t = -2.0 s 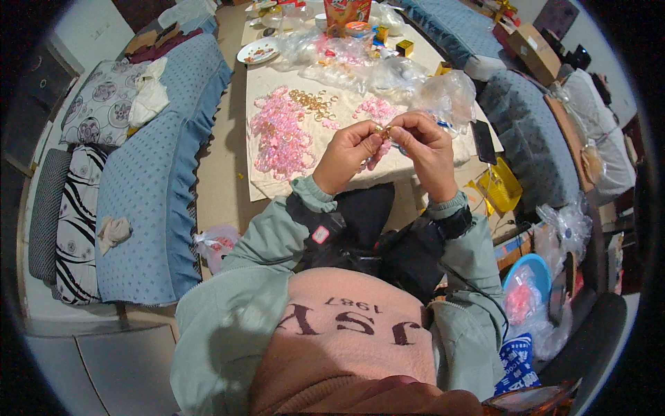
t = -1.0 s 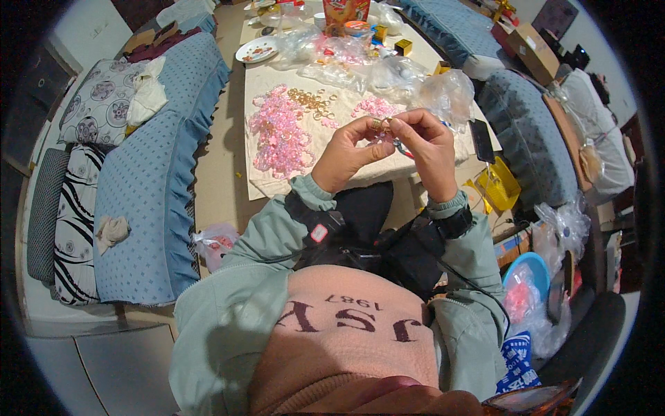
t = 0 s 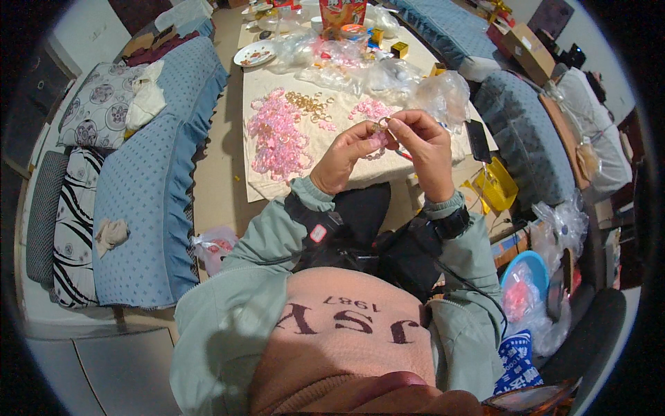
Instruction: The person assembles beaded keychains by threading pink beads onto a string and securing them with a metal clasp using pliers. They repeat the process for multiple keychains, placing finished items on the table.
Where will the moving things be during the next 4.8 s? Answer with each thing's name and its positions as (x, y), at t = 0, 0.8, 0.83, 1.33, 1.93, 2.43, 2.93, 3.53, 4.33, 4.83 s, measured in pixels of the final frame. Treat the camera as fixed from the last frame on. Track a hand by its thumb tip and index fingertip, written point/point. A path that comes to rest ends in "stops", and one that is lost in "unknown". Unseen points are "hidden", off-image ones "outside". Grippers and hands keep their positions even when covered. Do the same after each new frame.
left hand: (378, 140)/(391, 132) (384, 146)/(389, 132) (384, 146)/(389, 132) (374, 153)/(375, 129) (365, 145)/(373, 117) (379, 139)/(386, 121) (381, 152)/(380, 129) (388, 155)/(382, 119) (385, 142)/(387, 120) (392, 142)/(392, 128)
right hand: (394, 124)/(391, 121) (393, 120)/(390, 116) (394, 120)/(390, 116) (395, 115)/(392, 110) stops

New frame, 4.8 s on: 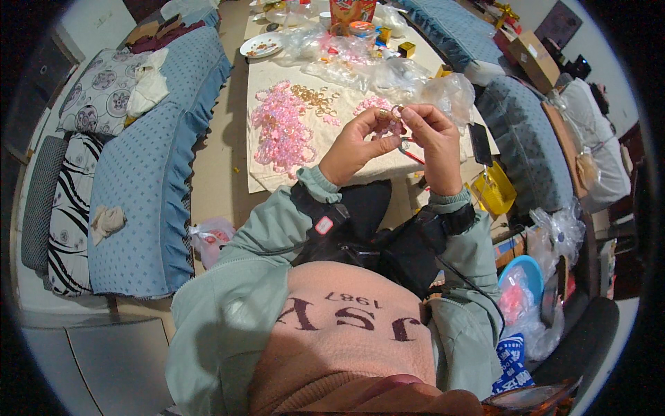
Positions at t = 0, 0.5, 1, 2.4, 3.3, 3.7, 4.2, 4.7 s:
pink beaded loop keychain with ring: (395, 125) (393, 128) (394, 130) (397, 125) (401, 125) (393, 132) (384, 151) (393, 133)
left hand: (399, 139)/(399, 125) (400, 149)/(398, 122) (390, 133)/(398, 119) (392, 136)/(395, 114) (392, 128)/(389, 120) (390, 125)/(392, 130) (382, 124)/(394, 140) (403, 149)/(407, 124)

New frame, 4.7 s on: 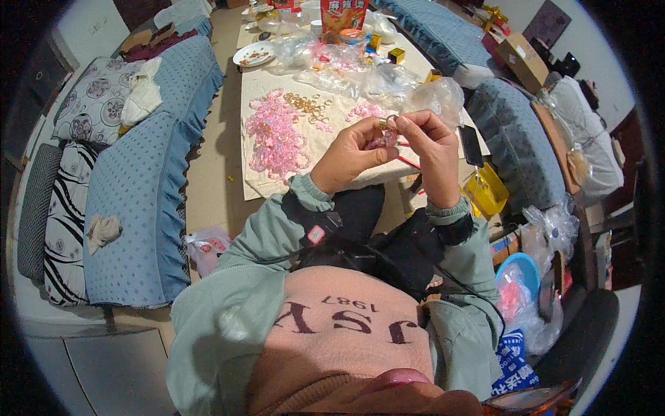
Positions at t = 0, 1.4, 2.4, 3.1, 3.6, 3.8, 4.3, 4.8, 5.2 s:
pink beaded loop keychain with ring: (386, 137) (390, 136) (378, 134) (351, 112) (280, 93) hidden hidden hidden hidden
left hand: (396, 152)/(399, 128) (391, 152)/(395, 131) (381, 112)/(379, 107) (348, 93)/(345, 95) (279, 79)/(278, 81) (262, 88)/(259, 89) (345, 105)/(345, 104) (353, 132)/(355, 131) (351, 141)/(355, 140)
right hand: (402, 120)/(399, 121) (408, 118)/(403, 117) (394, 114)/(391, 114) (416, 149)/(413, 150) (417, 167)/(414, 169) (416, 165)/(414, 166) (414, 151)/(415, 146) (408, 134)/(411, 133) (416, 129)/(420, 125)

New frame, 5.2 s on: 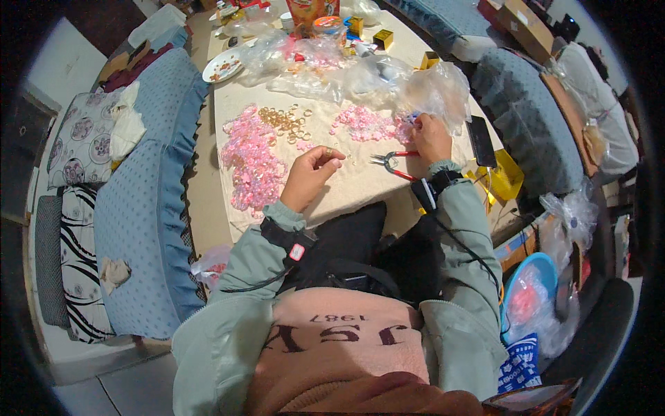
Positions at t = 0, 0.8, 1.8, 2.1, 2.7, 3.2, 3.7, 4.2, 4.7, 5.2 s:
pink beaded loop keychain with ring: (410, 127) (359, 168) (357, 225) (338, 218) (320, 183) (310, 165) (313, 159) (326, 157) (331, 160) (337, 155)
left hand: (337, 162)/(341, 158) (350, 162)/(354, 156) (356, 211)/(361, 197) (343, 195)/(346, 196) (316, 161)/(321, 163) (302, 143)/(306, 142) (304, 135)/(308, 132) (315, 135)/(321, 133) (321, 135)/(327, 135) (324, 133)/(330, 131)
right hand: (415, 127)/(420, 121) (377, 157)/(373, 148) (361, 208)/(360, 198) (360, 179)/(361, 172) (358, 161)/(361, 158) (359, 162)/(362, 157) (338, 141)/(339, 146) (339, 137)/(334, 140) (344, 133)/(339, 140) (352, 135)/(349, 139)

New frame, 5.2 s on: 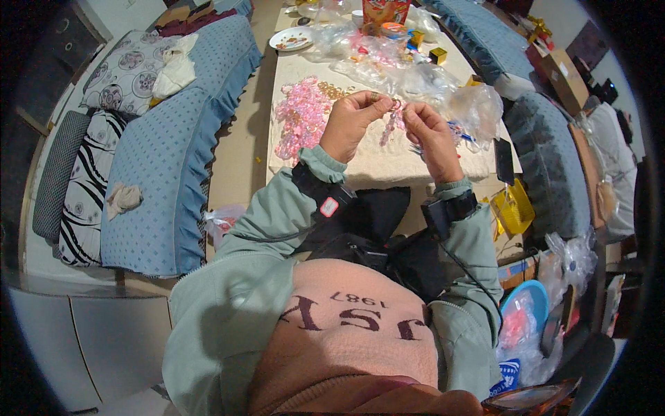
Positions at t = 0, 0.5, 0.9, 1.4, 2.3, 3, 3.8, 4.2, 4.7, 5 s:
pink beaded loop keychain with ring: (392, 124) (398, 125) (407, 128) (395, 140) (404, 125) (405, 128) (401, 129) (393, 126) (380, 142) (394, 142)
left hand: (388, 101)/(391, 103) (394, 107)/(394, 105) (407, 127)/(410, 116) (406, 131)/(401, 124) (400, 112)/(395, 113) (402, 109)/(400, 109) (400, 105)/(401, 107) (396, 102)/(401, 105) (399, 113)/(410, 116) (402, 118)/(413, 120)
right hand: (408, 111)/(404, 114) (404, 106)/(406, 108) (409, 106)/(411, 107) (406, 112)/(410, 110) (414, 109)/(412, 108) (414, 111)/(403, 110) (415, 112)/(408, 111) (422, 109)/(416, 108) (409, 118)/(407, 116) (409, 117)/(410, 118)

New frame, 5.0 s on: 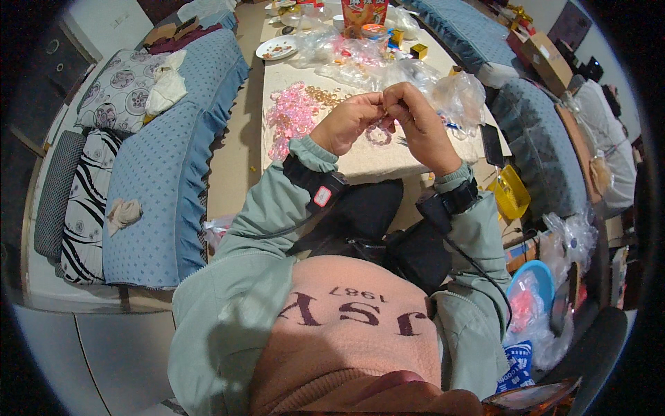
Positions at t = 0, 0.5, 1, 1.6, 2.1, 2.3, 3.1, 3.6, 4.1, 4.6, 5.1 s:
pink beaded loop keychain with ring: (379, 132) (384, 134) (387, 139) (396, 136) (406, 126) (405, 122) (396, 147) (404, 137) (400, 136) stops
left hand: (385, 109)/(396, 110) (392, 112)/(406, 110) (394, 115)/(402, 122) (402, 139)/(406, 130) (403, 138)/(398, 113) (409, 132)/(393, 104) (401, 130)/(410, 127) (401, 150)/(409, 132) (405, 117)/(404, 112) (400, 111)/(398, 110) (399, 109)/(399, 107)
right hand: (390, 107)/(391, 108) (397, 98)/(397, 97) (406, 96)/(406, 93) (414, 101)/(409, 93) (414, 97)/(412, 89) (410, 98)/(412, 91) (413, 108)/(411, 101) (412, 104)/(414, 97) (410, 105)/(411, 97) (425, 112)/(417, 111) (417, 118)/(410, 117)

